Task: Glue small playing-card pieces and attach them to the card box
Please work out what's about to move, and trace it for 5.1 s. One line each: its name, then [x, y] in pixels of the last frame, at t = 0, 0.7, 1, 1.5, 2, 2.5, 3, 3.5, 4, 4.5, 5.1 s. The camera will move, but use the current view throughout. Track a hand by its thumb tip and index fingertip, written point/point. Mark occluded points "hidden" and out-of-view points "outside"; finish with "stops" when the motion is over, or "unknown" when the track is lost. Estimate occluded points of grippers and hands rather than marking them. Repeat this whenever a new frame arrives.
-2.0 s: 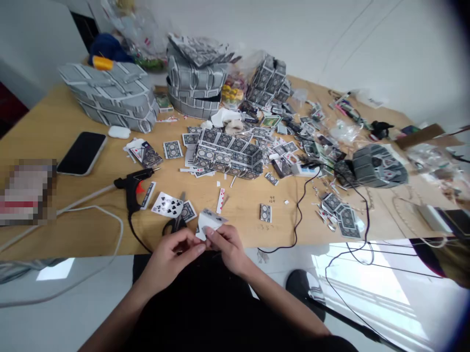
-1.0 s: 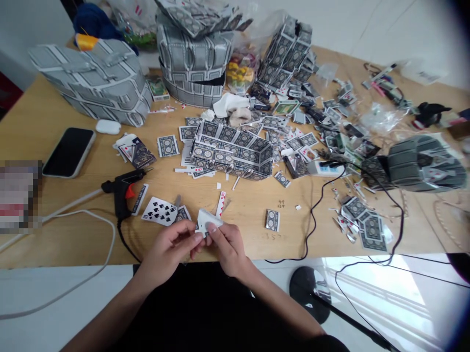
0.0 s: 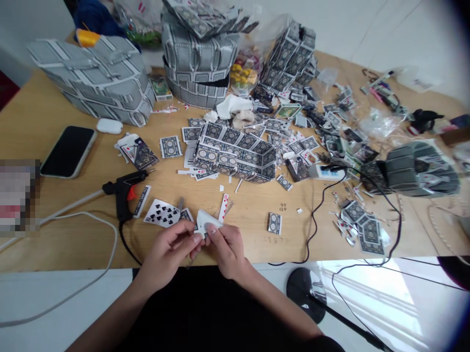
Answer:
folded playing card piece: [207, 223] [204, 229] [202, 232] [200, 237] [201, 249] [198, 251] [198, 257] [197, 257] [177, 200] [204, 196] [212, 205]
small playing-card box: [275, 223] [275, 223] [275, 223] [275, 223] [275, 223] [275, 223] [275, 223] [275, 223] [275, 221] [271, 222] [232, 211]
left hand: [204, 233]/[201, 243] [201, 236]/[195, 248] [198, 237]/[194, 252] [192, 234]/[186, 252] [196, 249]/[188, 267] [202, 246]/[192, 277] [198, 253]/[175, 285] [203, 255]/[185, 281] [192, 198]/[175, 209] [200, 200]/[189, 201] [208, 215]/[199, 211]
right hand: [209, 227]/[206, 248] [211, 229]/[212, 254] [207, 233]/[211, 258] [200, 249]/[196, 263] [188, 267]/[195, 274] [188, 268]/[188, 277] [189, 276]/[202, 282] [189, 280]/[185, 279] [276, 226]/[275, 210] [271, 232]/[268, 215] [233, 209]/[231, 200]

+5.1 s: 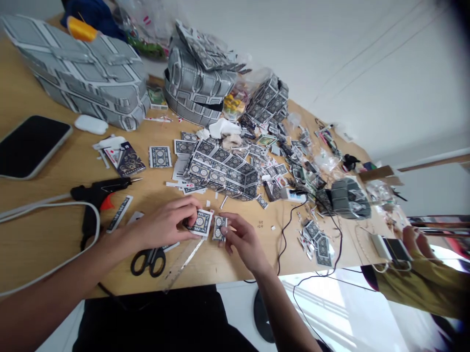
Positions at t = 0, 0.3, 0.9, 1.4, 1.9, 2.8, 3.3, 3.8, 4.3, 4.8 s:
small playing-card box: [220, 228] [220, 225] [218, 226] [218, 226] [217, 227] [218, 227] [216, 227] [211, 225] [214, 218] [212, 221]
left hand: [196, 232]/[187, 227] [201, 235]/[205, 219] [201, 233]/[207, 222] [201, 239]/[206, 223] [201, 233]/[205, 222] [204, 233]/[205, 220] [203, 233]/[204, 221] [204, 236]/[205, 219] [203, 223]/[205, 205] [204, 231]/[205, 210]
right hand: [221, 227]/[219, 217] [222, 223]/[219, 213] [219, 224]/[215, 213] [214, 241]/[215, 213] [213, 247]/[215, 215] [213, 246]/[214, 216] [210, 246]/[212, 214] [202, 241]/[207, 210] [208, 234]/[213, 207] [205, 240]/[209, 212]

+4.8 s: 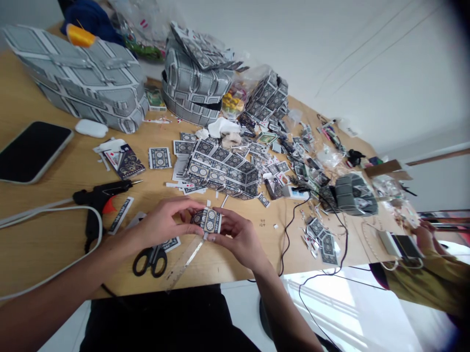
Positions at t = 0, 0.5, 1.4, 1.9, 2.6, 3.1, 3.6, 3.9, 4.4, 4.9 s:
folded playing card piece: [200, 218] [198, 219] [192, 232] [206, 231] [199, 216] [202, 212] [203, 213] [204, 209] [203, 208] [245, 172]
small playing-card box: [212, 221] [209, 222] hidden hidden [208, 212] [210, 212] [210, 211] [211, 208] [210, 209] [251, 175]
left hand: [205, 230]/[206, 210] [205, 233]/[202, 213] [200, 221]/[202, 219] [198, 231]/[212, 222] [202, 221]/[205, 216] [201, 219]/[206, 204] [202, 219]/[205, 211] [202, 219]/[203, 216] [201, 219]/[202, 216] [199, 208]/[199, 203]
right hand: [205, 239]/[209, 211] [200, 240]/[205, 211] [195, 229]/[198, 213] [209, 215]/[214, 202] [204, 221]/[206, 213] [204, 223]/[207, 206] [207, 224]/[207, 214] [207, 223]/[205, 219] [205, 223]/[206, 219] [246, 181]/[253, 173]

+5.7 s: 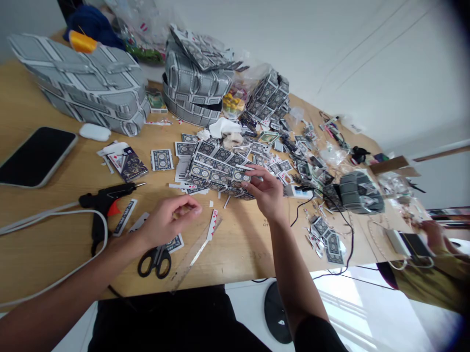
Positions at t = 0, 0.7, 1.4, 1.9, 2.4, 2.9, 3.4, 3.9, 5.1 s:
folded playing card piece: [242, 174] [240, 173] [236, 180] [234, 182] [234, 181] [233, 180] [233, 180] hidden hidden
small playing-card box: [249, 176] [247, 175] [241, 181] [239, 183] [239, 182] [238, 181] [237, 182] hidden hidden
left hand: [201, 210]/[201, 213] [203, 212]/[199, 220] [203, 213]/[198, 222] stops
right hand: [243, 183]/[247, 176] [241, 181]/[244, 175] [233, 184]/[235, 177] [232, 185]/[234, 177] [226, 181]/[229, 177] [226, 182]/[230, 177] [227, 181]/[227, 176] [233, 173]/[230, 173] [218, 159]/[218, 172]

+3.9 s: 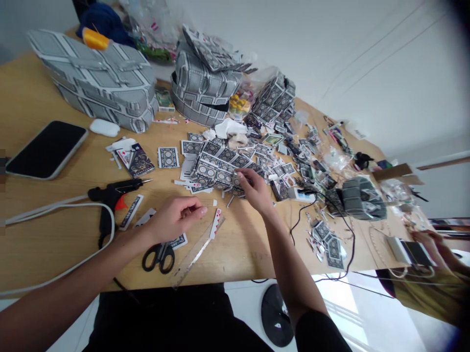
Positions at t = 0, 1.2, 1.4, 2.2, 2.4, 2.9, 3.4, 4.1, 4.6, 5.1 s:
folded playing card piece: hidden hidden hidden [230, 176] [230, 176] [232, 177] [230, 178] [241, 175] [207, 199] [205, 198]
small playing-card box: hidden hidden hidden [237, 178] [237, 178] [238, 179] [237, 180] [248, 175] [216, 216] [220, 206]
left hand: [207, 210]/[198, 221] [206, 211]/[200, 221] [206, 210]/[198, 221] [205, 210]/[198, 220] [205, 210]/[198, 220] [204, 210]/[198, 220] [205, 210]/[198, 220] [204, 209]/[197, 219] [206, 203]/[201, 204] [207, 208]/[199, 209]
right hand: [237, 173]/[234, 173] [224, 159]/[223, 172] [220, 159]/[220, 171] [227, 177]/[227, 173] [233, 184]/[227, 173] [237, 184]/[228, 175] [227, 183]/[226, 179] [235, 179]/[240, 180] [221, 216]/[212, 216] [211, 200]/[207, 193]

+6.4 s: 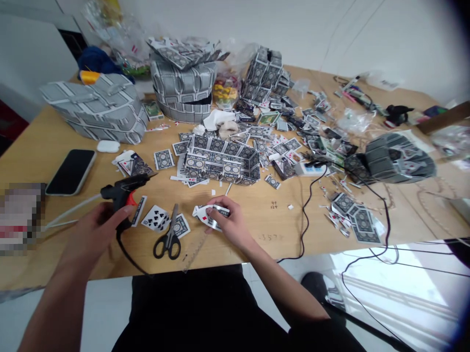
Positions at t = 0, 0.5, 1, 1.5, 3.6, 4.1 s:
folded playing card piece: [203, 214] [202, 215] [200, 217] [200, 220] [197, 224] [202, 217]
small playing-card box: [217, 214] [216, 215] [214, 218] [213, 231] [208, 236] [214, 229]
black hot glue gun: hidden [143, 215] [150, 225] [151, 227] hidden [143, 223]
right hand: [205, 209]/[208, 208] [198, 215]/[204, 208] [199, 214]/[199, 208] [201, 212]/[200, 216] [200, 217]/[196, 217] [206, 214]/[202, 209]

